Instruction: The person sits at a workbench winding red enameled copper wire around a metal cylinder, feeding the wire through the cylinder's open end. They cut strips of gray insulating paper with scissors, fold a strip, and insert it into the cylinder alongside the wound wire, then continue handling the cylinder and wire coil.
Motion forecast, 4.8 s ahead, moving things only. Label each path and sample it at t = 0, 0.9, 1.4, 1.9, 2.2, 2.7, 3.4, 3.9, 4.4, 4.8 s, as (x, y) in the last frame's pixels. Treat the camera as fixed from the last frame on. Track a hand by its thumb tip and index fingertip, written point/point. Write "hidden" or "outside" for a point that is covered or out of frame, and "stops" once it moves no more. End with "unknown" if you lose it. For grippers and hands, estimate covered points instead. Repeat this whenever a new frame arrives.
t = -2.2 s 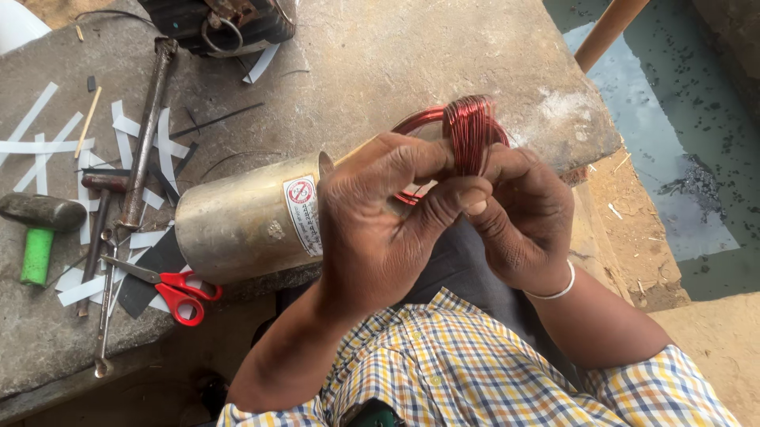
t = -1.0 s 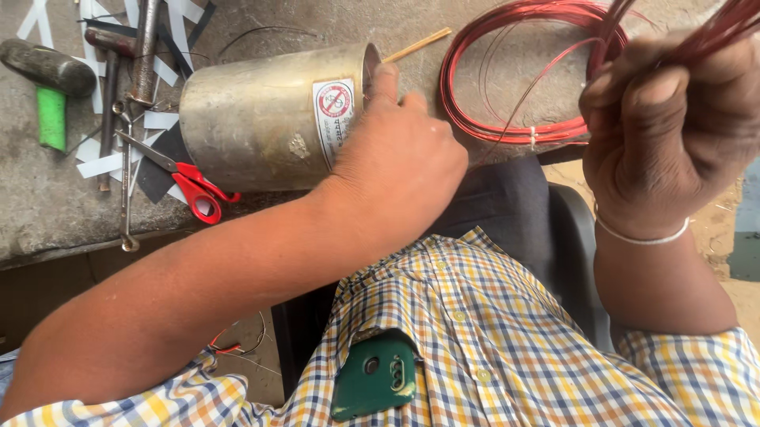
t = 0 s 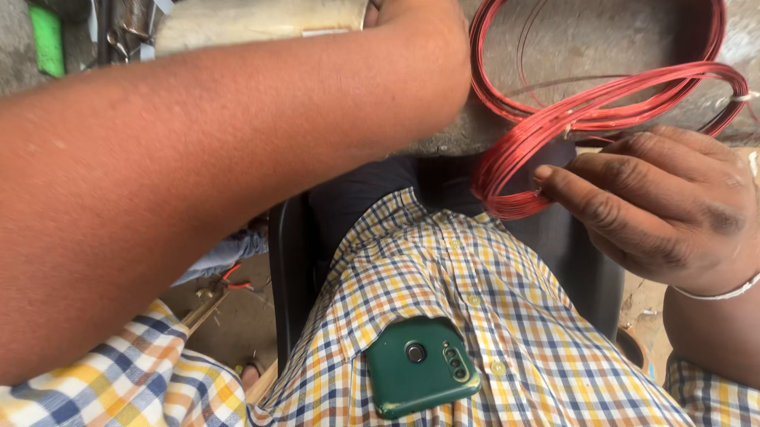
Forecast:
metal cylinder with caution sticker: (264, 21) outside (247, 8) (207, 4) (217, 19) (294, 126) (298, 146) (309, 131) (371, 99) (405, 68)
small red copper wire coil: (600, 125) (578, 97) (545, 83) (507, 73) (516, 83) (487, 82) (480, 103) (487, 99) (539, 70) (573, 48)
left hand: (407, 97)/(412, 88) (418, 99)/(433, 92) (413, 80)/(428, 58) (391, 83)/(400, 62) (343, 93)/(347, 65) (173, 120)/(187, 111) (230, 109)/(270, 89) (240, 100)/(283, 80) (327, 94)/(346, 60) (367, 111)/(367, 46)
right hand: (555, 186)/(544, 169) (528, 182)/(509, 141) (492, 171)/(463, 123) (431, 149)/(408, 111) (414, 151)/(396, 115) (403, 161)/(388, 128) (410, 187)/(393, 145) (421, 179)/(396, 139) (456, 160)/(443, 100) (464, 116)/(459, 80)

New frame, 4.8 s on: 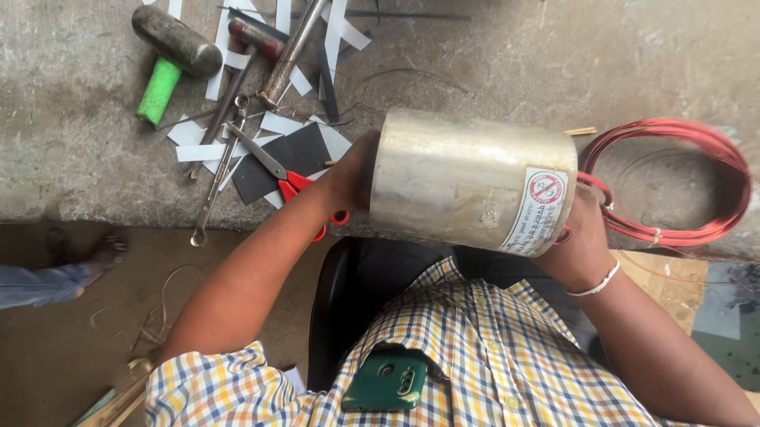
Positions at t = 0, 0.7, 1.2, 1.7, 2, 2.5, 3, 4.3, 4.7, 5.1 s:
metal cylinder with caution sticker: (473, 181) (459, 190) (467, 167) (448, 176) (436, 169) (434, 171) (437, 168) (469, 161) stops
small red copper wire coil: (594, 187) (574, 192) (572, 180) (553, 190) (542, 183) (530, 212) (534, 204) hidden hidden hidden
red-handled scissors: (286, 179) (286, 179) (286, 179) (286, 179) (286, 179) (286, 179) (286, 179) (258, 192) (292, 222) (373, 246)
gray insulating paper sheet: (256, 176) (256, 176) (256, 176) (256, 176) (256, 176) (256, 176) (256, 176) (256, 176) (256, 176) (279, 163)
left hand: (404, 200)/(412, 149) (390, 194)/(397, 154) (399, 174)/(409, 157) (385, 185)/(398, 159) (378, 186)/(389, 152) (368, 167)/(383, 153) (370, 188)/(372, 142) (253, 177)/(241, 168) (256, 180)/(236, 150) (329, 182)/(280, 130)
right hand: (509, 223)/(511, 196) (502, 235)/(496, 202) (519, 224)/(513, 201) (508, 227)/(507, 197) (502, 223)/(493, 197) (513, 240)/(507, 224) (501, 224)/(488, 204) (323, 239)/(310, 207) (345, 267)/(336, 228) (407, 303)/(391, 266)

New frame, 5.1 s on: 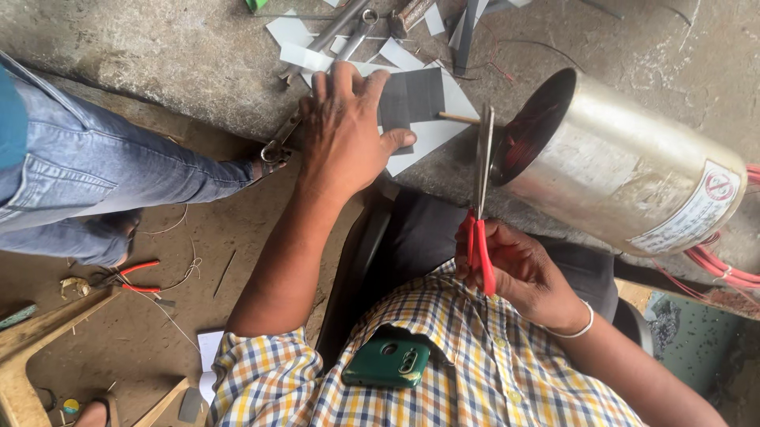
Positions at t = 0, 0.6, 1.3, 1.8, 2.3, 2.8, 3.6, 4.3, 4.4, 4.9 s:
red-handled scissors: (479, 216) (487, 222) (458, 206) (437, 189) (432, 190) (434, 188) (431, 189) (420, 175) stops
gray insulating paper sheet: (387, 107) (352, 122) (404, 92) (404, 80) (396, 79) (396, 81) (393, 111) (381, 115) (378, 111) (368, 104)
narrow gray insulating paper strip: hidden hidden hidden hidden hidden hidden hidden (408, 120) (409, 124) (395, 138)
left hand: (412, 143)/(383, 74) (355, 158)/(326, 110) (400, 109)/(395, 61) (409, 115)/(393, 54) (404, 122)/(391, 61) (402, 124)/(388, 66) (393, 113)/(375, 60) (391, 125)/(372, 77) (392, 131)/(375, 82) (377, 129)/(348, 67)
right hand: (484, 281)/(463, 243) (495, 284)/(468, 235) (482, 266)/(447, 227) (455, 246)/(432, 218) (450, 241)/(428, 220) (449, 240)/(427, 217) (445, 238)/(427, 221) (435, 220)/(424, 218) (434, 219)/(423, 218) (433, 213)/(424, 217)

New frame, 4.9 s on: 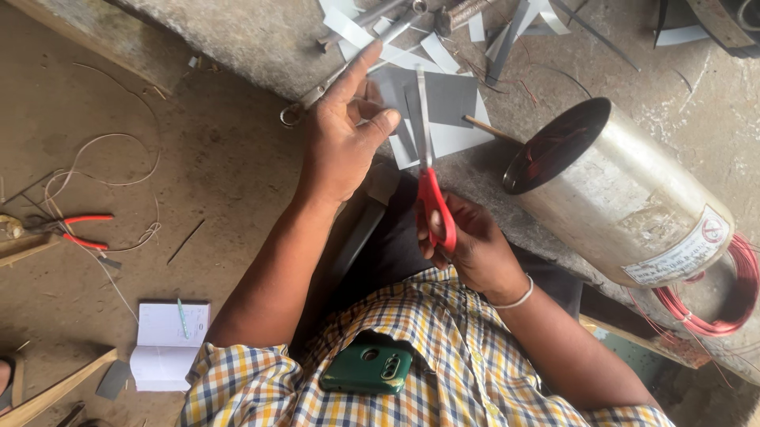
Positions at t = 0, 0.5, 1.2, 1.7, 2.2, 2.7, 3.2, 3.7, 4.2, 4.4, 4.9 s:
red-handled scissors: (427, 170) (450, 143) (431, 208) (435, 195) (436, 187) (428, 129) (428, 136) stops
narrow gray insulating paper strip: (411, 133) (420, 123) (402, 95) (416, 89) (371, 83) (395, 147) (486, 252) (532, 275) (549, 297) (548, 301) (546, 294)
left hand: (395, 121)/(381, 51) (413, 191)/(412, 184) (406, 145)/(405, 97) (423, 141)/(424, 86) (379, 125)/(368, 77) (394, 170)/(373, 101) (478, 283)/(500, 239) (520, 293)/(534, 269) (548, 315)/(560, 300) (549, 313)/(551, 301) (560, 309)/(570, 295)
right hand: (433, 215)/(421, 218) (441, 198)/(431, 184) (445, 260)/(419, 231) (442, 252)/(423, 228) (449, 240)/(467, 223) (441, 196)/(440, 165) (508, 273)/(526, 236) (542, 303)/(565, 274) (564, 322)/(587, 300) (561, 318)/(585, 302) (565, 308)/(591, 297)

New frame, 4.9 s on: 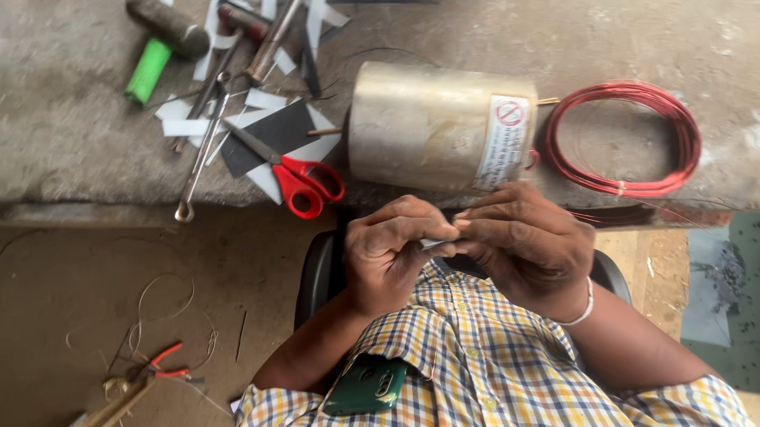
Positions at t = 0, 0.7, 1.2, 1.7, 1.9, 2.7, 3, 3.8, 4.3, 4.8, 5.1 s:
metal cylinder with caution sticker: (442, 127) (442, 127) (442, 127) (442, 127) (442, 127) (403, 149) (403, 150) (376, 154) (372, 153) (385, 151) (399, 146)
narrow gray insulating paper strip: (442, 242) (432, 233) (450, 239) (505, 218) hidden hidden hidden hidden hidden hidden hidden
left hand: (451, 250)/(450, 233) (458, 239)/(456, 225) (476, 245)/(473, 231) (431, 229)/(422, 245) (285, 125)/(259, 101) (323, 142)/(323, 128) (326, 153)/(323, 131) (302, 203)/(308, 171) (298, 195)/(303, 180) (332, 183)/(337, 148) (349, 155)/(359, 142)
right hand: (450, 247)/(460, 226) (459, 243)/(471, 217) (491, 244)/(500, 227) (519, 229)/(520, 204) (486, 195)/(482, 170) (463, 205)/(458, 170) (466, 196)/(461, 168) (462, 190)/(454, 173) (457, 188)/(452, 174) (460, 198)/(449, 165) (457, 200)/(451, 165)

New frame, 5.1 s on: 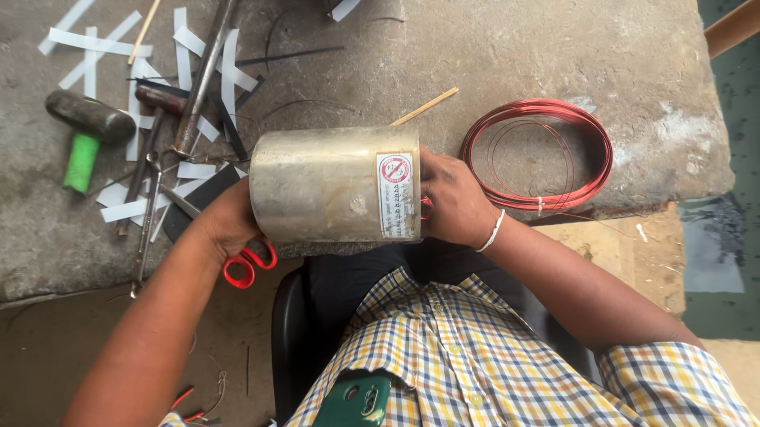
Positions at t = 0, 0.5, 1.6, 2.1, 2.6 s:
metal cylinder with caution sticker: (336, 185) (347, 187) (357, 181) (360, 181) (348, 176)
left hand: (295, 198)/(306, 180) (306, 210)/(308, 171) (276, 187)/(291, 162) (280, 236)/(270, 208) (298, 229)/(249, 198)
right hand: (402, 225)/(387, 195) (407, 216)/(393, 184) (406, 217)/(400, 169) (453, 231)/(439, 199) (417, 235)/(429, 230)

